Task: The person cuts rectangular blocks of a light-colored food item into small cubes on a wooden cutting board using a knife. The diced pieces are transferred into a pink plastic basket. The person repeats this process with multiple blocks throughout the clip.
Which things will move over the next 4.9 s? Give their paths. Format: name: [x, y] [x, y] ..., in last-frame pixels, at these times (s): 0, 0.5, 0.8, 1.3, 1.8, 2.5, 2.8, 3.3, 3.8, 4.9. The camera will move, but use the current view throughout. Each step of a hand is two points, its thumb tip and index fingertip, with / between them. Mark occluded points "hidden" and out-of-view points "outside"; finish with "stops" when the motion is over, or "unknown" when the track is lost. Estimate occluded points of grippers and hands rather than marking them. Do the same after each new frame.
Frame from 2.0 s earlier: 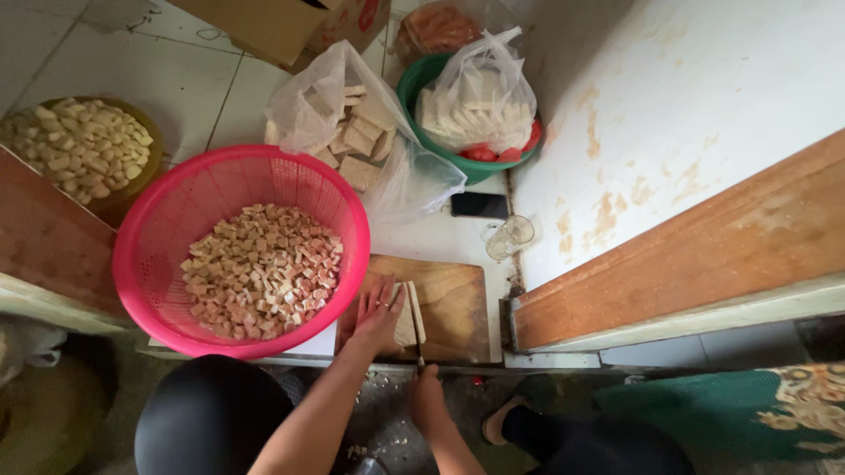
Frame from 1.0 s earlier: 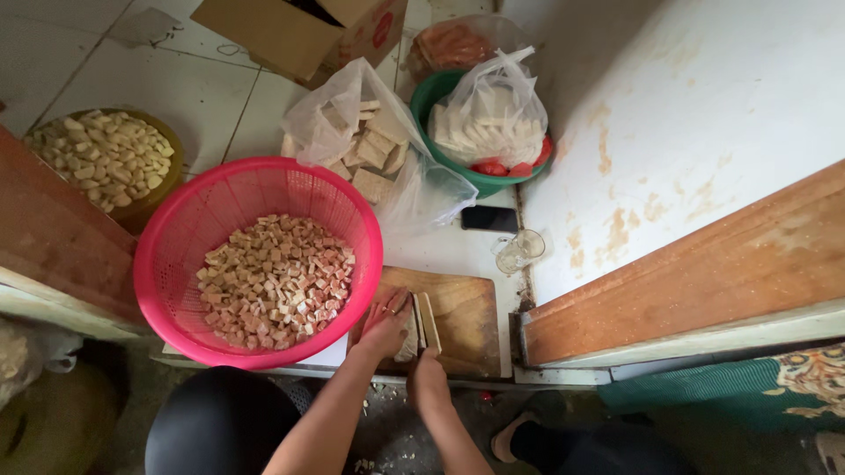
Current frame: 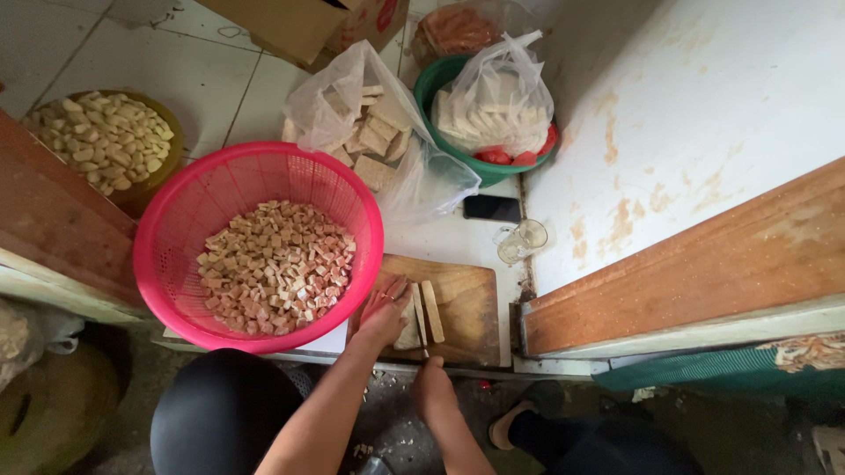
left hand: [407, 322]/[409, 284] [407, 323]/[407, 283] [397, 313]/[398, 276] [395, 315]/[402, 282] [402, 336]/[398, 284] [401, 345]/[401, 281] [400, 347]/[401, 283] [395, 327]/[390, 276] [395, 321]/[395, 285] [401, 318]/[398, 280]
right hand: [428, 371]/[431, 372] [420, 361]/[426, 369] [419, 354]/[429, 356] [414, 344]/[420, 344] [418, 344]/[419, 342] [421, 378]/[426, 377] [427, 363]/[416, 388] [415, 355]/[425, 355] [413, 350]/[417, 346] [423, 373]/[423, 375]

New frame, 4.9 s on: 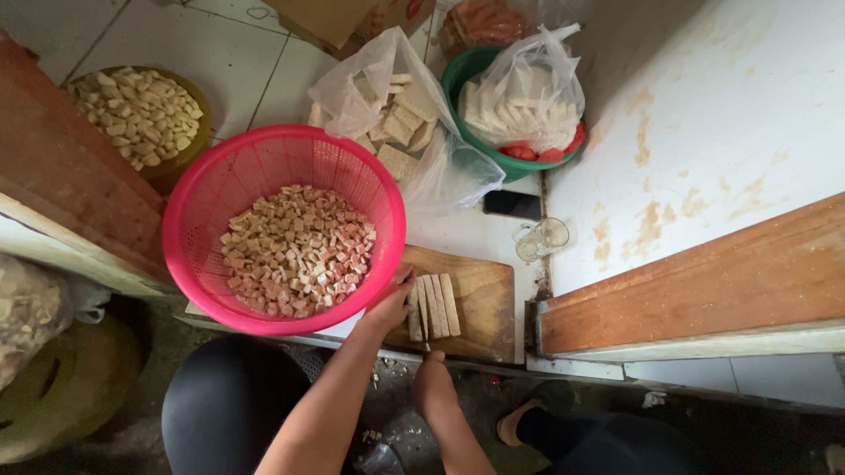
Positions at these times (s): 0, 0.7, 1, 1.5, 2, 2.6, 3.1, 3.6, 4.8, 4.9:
kitchen knife: [424, 330] [417, 330] [425, 341] [451, 287] [450, 282] [455, 288] [467, 295] [437, 314] stops
left hand: [413, 309]/[413, 271] [412, 306]/[413, 271] [411, 302]/[402, 263] [394, 310]/[385, 275] [376, 314]/[371, 286] [433, 298]/[390, 270] [392, 312]/[412, 269] [406, 319]/[413, 277] [432, 330]/[433, 288] [432, 329]/[434, 288]
right hand: [432, 364]/[432, 367] [407, 374]/[423, 362] [436, 371]/[441, 377] [437, 307]/[446, 314] [430, 306]/[437, 303] [441, 313]/[444, 303] [454, 311]/[458, 308] [430, 335]/[437, 318] [440, 342]/[441, 342] [440, 343]/[440, 344]

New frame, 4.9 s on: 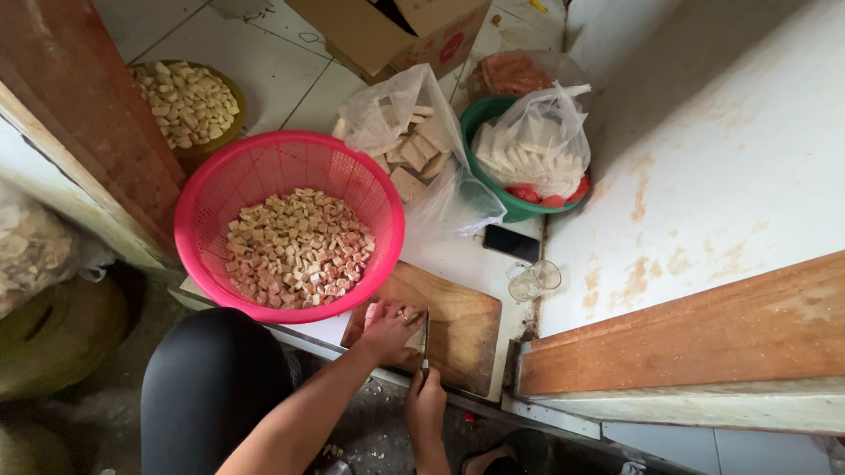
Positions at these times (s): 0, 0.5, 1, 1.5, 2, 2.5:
right hand: [420, 370]/[421, 371] [418, 376]/[424, 383] [418, 381]/[418, 386] [418, 375]/[424, 381] [414, 375]/[419, 382] [418, 377]/[409, 389]

